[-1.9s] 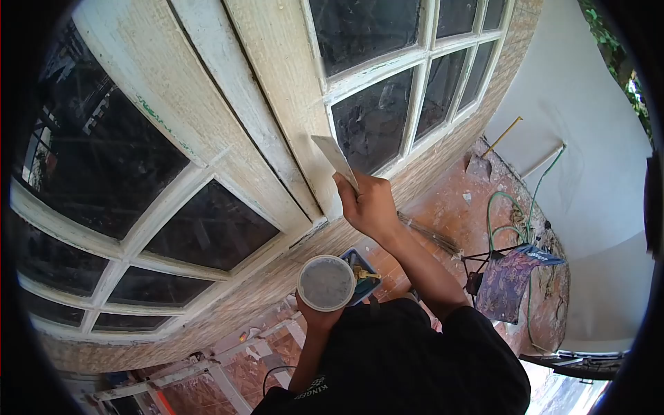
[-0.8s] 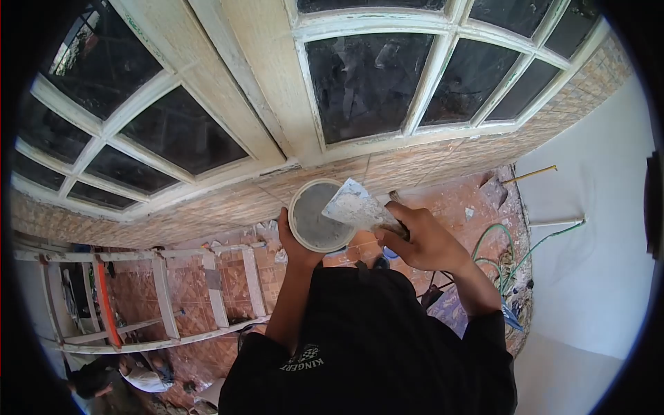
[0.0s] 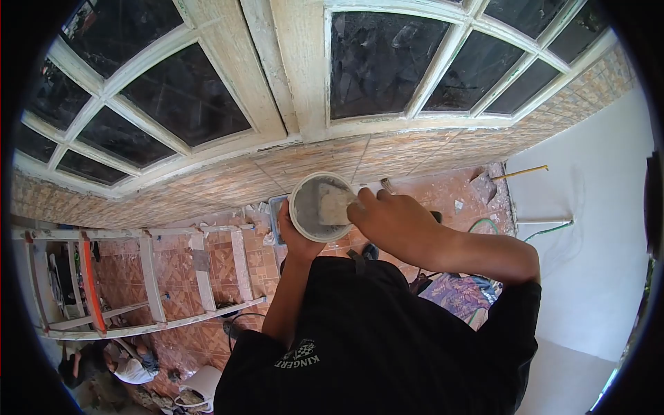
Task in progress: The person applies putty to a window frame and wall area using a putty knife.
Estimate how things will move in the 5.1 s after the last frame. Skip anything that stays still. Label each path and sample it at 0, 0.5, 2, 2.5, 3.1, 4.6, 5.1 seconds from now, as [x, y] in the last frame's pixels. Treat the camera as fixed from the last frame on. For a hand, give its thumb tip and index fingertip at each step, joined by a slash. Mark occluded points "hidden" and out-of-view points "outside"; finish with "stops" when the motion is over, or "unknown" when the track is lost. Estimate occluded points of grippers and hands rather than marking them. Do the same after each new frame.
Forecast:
metal putty knife: [340, 207] [346, 210] [392, 150] [400, 146] [398, 144] [394, 149] [386, 164]
white plastic tub of putty: [323, 207] [332, 209] [334, 222] [328, 220] [322, 222] [316, 220] [312, 222]
left hand: [283, 201]/[311, 184] [290, 195]/[319, 185] [326, 211]/[337, 203] [319, 208]/[332, 200] [315, 210]/[328, 202] [309, 208]/[323, 199] [304, 210]/[318, 201]
right hand: [374, 231]/[363, 212] [366, 226]/[362, 218] [394, 166]/[396, 156] [397, 160]/[401, 150] [397, 158]/[400, 146] [391, 166]/[394, 155] [390, 177]/[391, 168]

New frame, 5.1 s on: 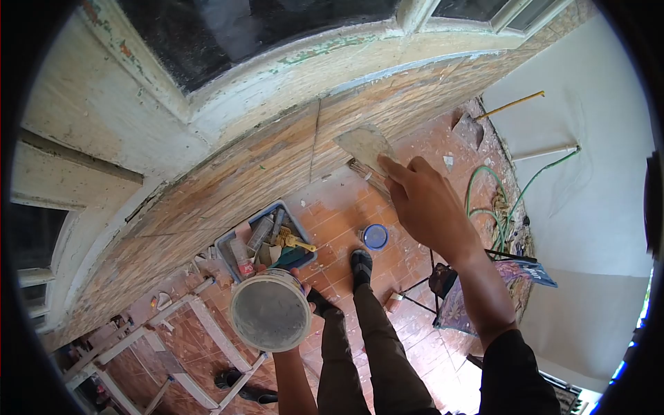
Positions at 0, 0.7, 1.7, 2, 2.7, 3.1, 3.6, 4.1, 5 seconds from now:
metal putty knife: [375, 154] [360, 120] [358, 144] [357, 150] [326, 276] [338, 287] [381, 248] [356, 111] [370, 109]
white plastic tub of putty: [271, 311] [263, 312] [284, 288] [284, 291] [306, 278] [317, 277] [303, 250] [284, 263] [294, 292]
left hand: [247, 296]/[264, 266] [241, 299]/[257, 271] [248, 282]/[265, 254] [248, 283]/[272, 254] [258, 251]/[288, 234] [268, 254]/[299, 239] [260, 244]/[284, 226] [256, 262]/[285, 235] [264, 279]/[286, 251]
right hand: [395, 181]/[387, 157] [367, 155]/[362, 127] [377, 186]/[374, 155] [371, 181]/[365, 157] [356, 296]/[337, 270] [368, 292]/[356, 285] [418, 266]/[389, 258] [364, 150]/[366, 118] [385, 151]/[380, 122]

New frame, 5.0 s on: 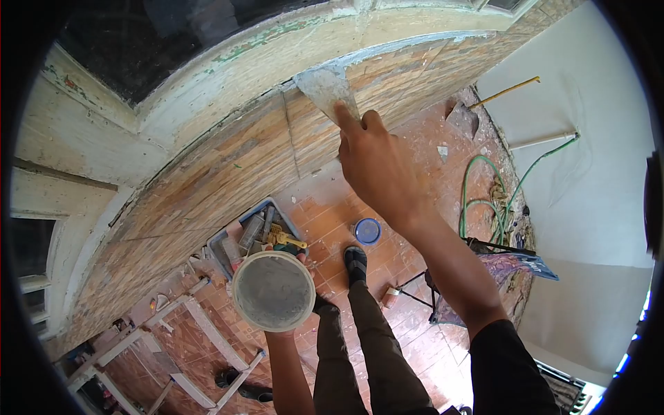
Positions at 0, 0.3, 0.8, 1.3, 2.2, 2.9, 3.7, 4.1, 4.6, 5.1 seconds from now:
metal putty knife: [333, 98] [344, 105] [334, 131] [317, 106] [346, 93] [303, 109] [320, 104] [353, 126] [327, 100] [335, 96]
white plastic tub of putty: [273, 292] [276, 297] [269, 298] [265, 301] [260, 308] [243, 315] [253, 311] [253, 309] [257, 307] [251, 305]
left hand: [242, 279]/[264, 249] [242, 285]/[266, 253] [236, 284]/[261, 254] [232, 288]/[258, 256] [226, 291]/[250, 260] [215, 299]/[236, 270] [225, 295]/[247, 266] stops
right hand: [353, 142]/[346, 110] [362, 154]/[358, 121] [357, 156]/[349, 131] [328, 146]/[322, 112] [363, 123]/[356, 101] [317, 151]/[311, 113] [332, 146]/[327, 116] [379, 170]/[368, 137] [341, 142]/[329, 106] [351, 133]/[339, 105]

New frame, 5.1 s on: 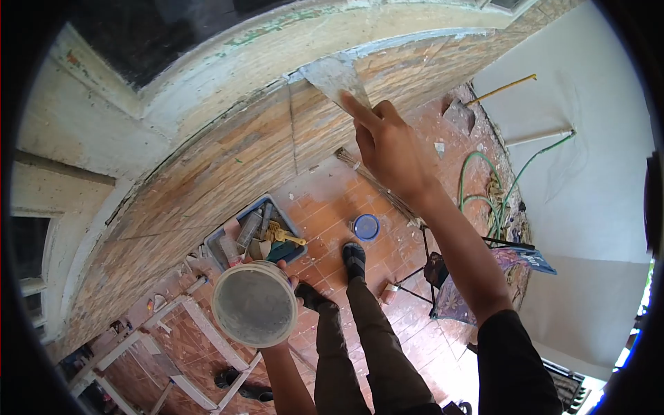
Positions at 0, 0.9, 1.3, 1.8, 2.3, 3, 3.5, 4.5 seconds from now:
metal putty knife: [342, 88] [371, 80] [366, 77] [370, 77] [363, 97] [397, 68] [383, 71] [388, 70]
white plastic tub of putty: [255, 304] [334, 271] [331, 274] [335, 268] [336, 264] [332, 263] stops
left hand: [227, 293]/[247, 259] [307, 257]/[321, 222] [303, 268]/[315, 228] [306, 266]/[316, 223] [308, 257]/[318, 219] [297, 267]/[315, 216] [303, 264]/[312, 223] [307, 260]/[314, 222]
right hand: [358, 126]/[346, 98] [385, 124]/[376, 90] [375, 123]/[373, 89] [380, 114]/[377, 78] [378, 140]/[376, 95] [406, 98]/[405, 69] [393, 100]/[391, 69] [400, 101]/[392, 76]

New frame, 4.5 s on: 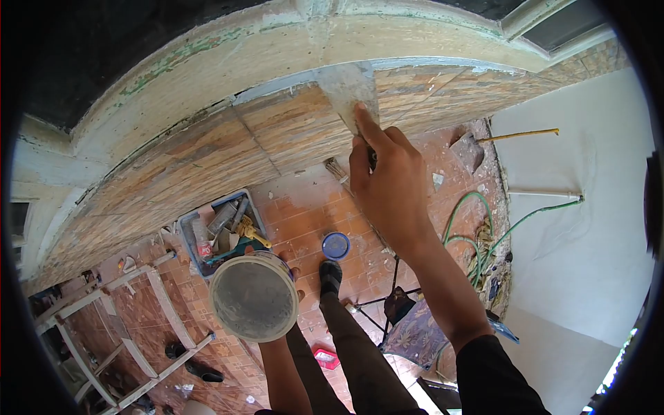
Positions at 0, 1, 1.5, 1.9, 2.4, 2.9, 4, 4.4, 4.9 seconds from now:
metal putty knife: [355, 102] [370, 154] [385, 96] [451, 107] [408, 98] [406, 94] [426, 96] [416, 112] [364, 118]
white plastic tub of putty: [254, 297] [245, 306] [252, 301] [256, 299] [261, 299] [258, 300] [265, 305] [250, 304] [268, 302]
left hand: [232, 285]/[249, 249] [223, 296]/[240, 254] [230, 287]/[249, 250] [231, 276]/[260, 244] [236, 288]/[255, 249] [237, 280]/[263, 247] [237, 289]/[259, 249] [226, 296]/[244, 256] [244, 290]/[265, 250]
right hand: [360, 143]/[360, 109] [378, 189]/[375, 156] [394, 132]/[390, 102] [449, 143]/[455, 116] [413, 134]/[411, 109] [412, 125]/[409, 99] [426, 126]/[430, 105] [426, 155]/[427, 128] [382, 159]/[379, 125]

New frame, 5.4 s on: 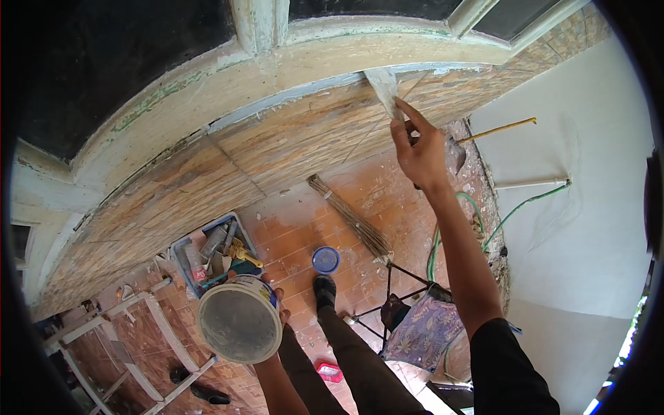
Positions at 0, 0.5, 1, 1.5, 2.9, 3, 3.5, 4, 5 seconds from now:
metal putty knife: [389, 98] [332, 126] [338, 111] [299, 124] [357, 103] [350, 107] [368, 147] [346, 109] [348, 108]
white plastic tub of putty: [240, 321] [252, 317] [240, 318] [232, 327] [240, 318] [241, 317] [245, 317] [242, 321] [224, 329]
left hand: [217, 309]/[236, 273] [227, 303]/[248, 270] [218, 309]/[231, 272] [210, 318]/[219, 281] [217, 305]/[234, 271] [218, 308]/[233, 271] [215, 308]/[235, 266] [219, 310]/[237, 275] [208, 321]/[217, 284]
right hand: [394, 124]/[398, 103] [348, 167]/[349, 132] [347, 142]/[350, 116] [309, 160]/[306, 126] [358, 135]/[362, 107] [351, 138]/[353, 111] [382, 166]/[374, 148] [356, 145]/[351, 117] [356, 144]/[352, 119]

